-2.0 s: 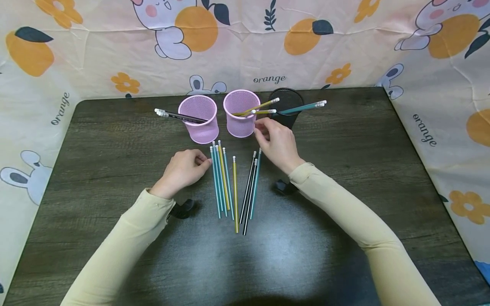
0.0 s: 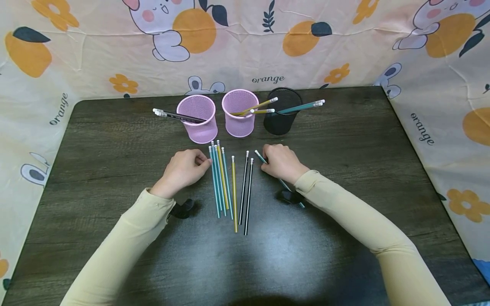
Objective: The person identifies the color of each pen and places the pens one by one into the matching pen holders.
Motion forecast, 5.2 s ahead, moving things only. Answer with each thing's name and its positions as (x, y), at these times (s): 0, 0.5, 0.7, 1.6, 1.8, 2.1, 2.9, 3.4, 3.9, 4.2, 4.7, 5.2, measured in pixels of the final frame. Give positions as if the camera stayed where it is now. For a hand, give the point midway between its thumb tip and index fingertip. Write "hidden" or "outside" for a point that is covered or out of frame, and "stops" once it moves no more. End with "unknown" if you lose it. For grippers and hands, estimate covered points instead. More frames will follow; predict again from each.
teal pencil: (279, 178) (279, 174) (279, 170) (286, 149) (288, 142) (290, 131) (306, 105) (320, 92) (317, 95) (306, 100) (291, 110) (290, 111)
right hand: (265, 163) (265, 157) (265, 151) (282, 123) (287, 116) (294, 105) (321, 83) (342, 77) (336, 83) (317, 90) (300, 106) (290, 125)

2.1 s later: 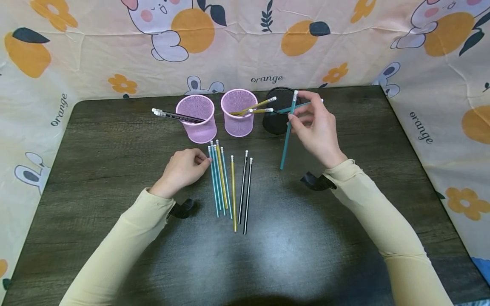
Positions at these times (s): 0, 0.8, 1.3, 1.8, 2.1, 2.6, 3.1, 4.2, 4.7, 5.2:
teal pencil: (289, 130) (305, 104) (318, 91) (315, 94) (304, 99) (290, 109) stops
left hand: (207, 161) (205, 161) (206, 161) (206, 161) (206, 162) (206, 162) (206, 162) (218, 162) (231, 163) (235, 172)
right hand: (293, 104) (319, 81) (340, 75) (334, 81) (315, 89) (298, 105) (288, 124) (282, 137) (281, 140) (280, 141)

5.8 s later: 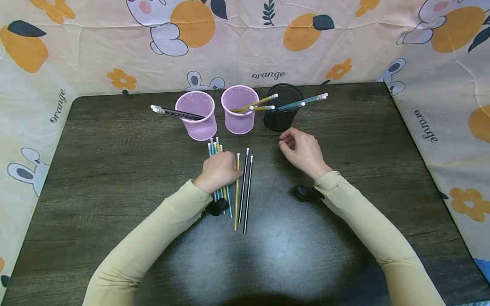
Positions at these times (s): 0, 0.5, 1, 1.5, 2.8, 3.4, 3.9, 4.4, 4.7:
yellow pencil: (237, 191) (237, 192) (237, 191) (237, 187) (220, 130) (201, 103) (197, 94) (210, 101) (215, 104)
left hand: (237, 173) (237, 174) (236, 174) (236, 170) (209, 115) (187, 92) (183, 86) (199, 94) (206, 98)

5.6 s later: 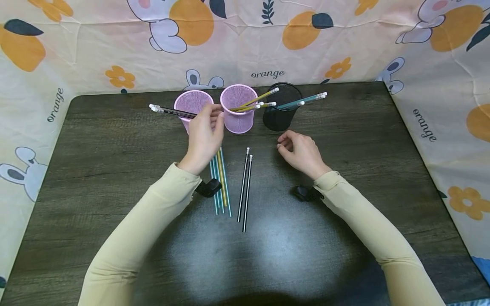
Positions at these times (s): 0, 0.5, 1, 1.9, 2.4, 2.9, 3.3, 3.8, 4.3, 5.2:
black pencil: (243, 184) (243, 184) (243, 184) (243, 184) (241, 183) (239, 179) (237, 163) (234, 152) (222, 138) (189, 114)
left hand: (221, 110) (227, 130) (233, 145) (242, 162) (241, 161) (241, 158) (236, 143) (229, 134) (214, 123) (179, 103)

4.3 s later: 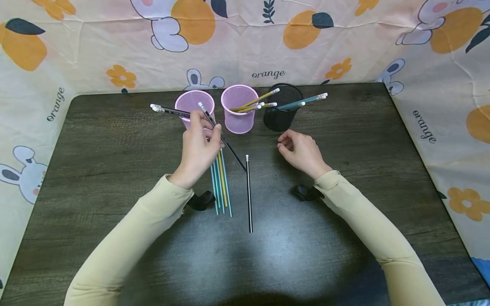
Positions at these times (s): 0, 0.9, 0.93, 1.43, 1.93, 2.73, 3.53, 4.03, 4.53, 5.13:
black pencil: (223, 138) (190, 114) (188, 114) (165, 101) (158, 102) (173, 112) (176, 107) stops
left hand: (215, 123) (180, 103) (178, 103) (151, 90) (145, 92) (169, 108) (182, 128) (196, 145) (209, 156) (210, 160)

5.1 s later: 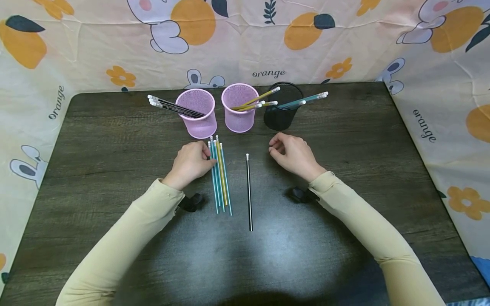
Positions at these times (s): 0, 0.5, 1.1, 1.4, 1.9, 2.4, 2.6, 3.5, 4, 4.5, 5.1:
yellow pencil: (222, 170) (222, 170) (224, 167) (225, 167) (227, 163) (226, 150) (223, 137) (195, 95) (199, 92) (219, 103) (240, 107)
left hand: (210, 159) (216, 159) (223, 159) (223, 157) (225, 151) (222, 133) (216, 121) (184, 84) (190, 83) (212, 96) (222, 107)

